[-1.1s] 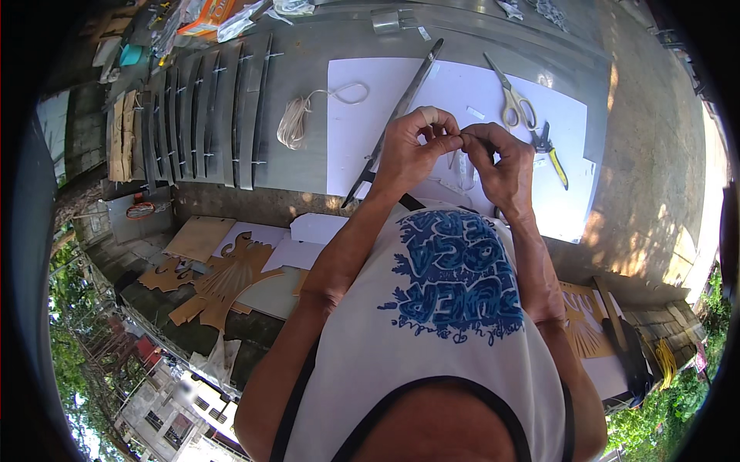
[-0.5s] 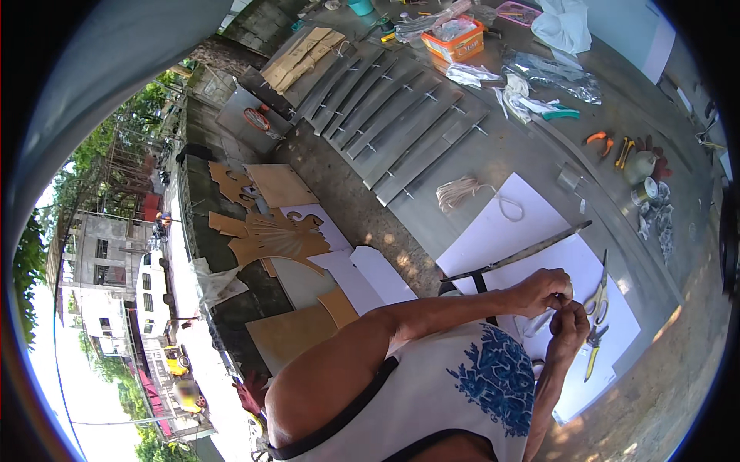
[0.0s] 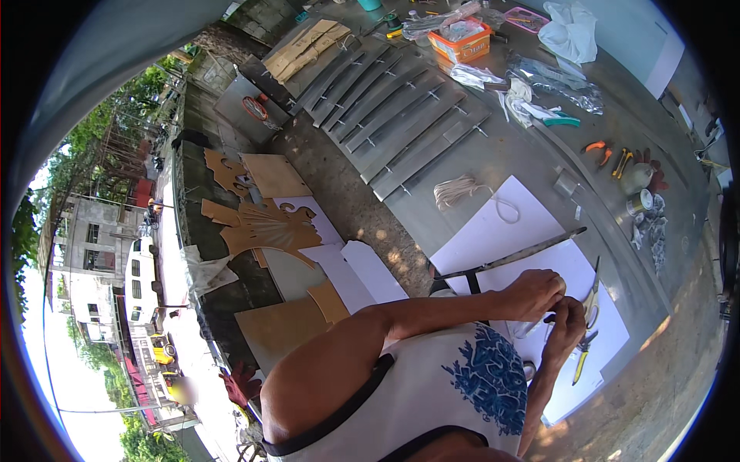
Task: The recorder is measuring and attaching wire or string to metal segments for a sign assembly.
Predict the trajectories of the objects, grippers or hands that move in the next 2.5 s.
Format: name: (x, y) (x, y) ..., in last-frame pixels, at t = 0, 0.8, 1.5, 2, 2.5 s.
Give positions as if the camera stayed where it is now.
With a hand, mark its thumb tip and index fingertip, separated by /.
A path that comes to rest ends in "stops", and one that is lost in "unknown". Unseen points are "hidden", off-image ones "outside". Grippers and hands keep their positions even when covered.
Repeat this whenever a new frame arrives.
short piece of white string: (543, 320) (552, 288) (556, 277) (538, 279) (521, 278)
left hand: (556, 299)/(557, 293) (549, 264)/(547, 263) (545, 300)/(548, 296) (536, 247)/(538, 251) (521, 251)/(512, 260)
right hand: (566, 301)/(560, 300) (560, 305)/(556, 304) (580, 297)/(574, 286) (540, 313)/(537, 308) (545, 298)/(547, 298)

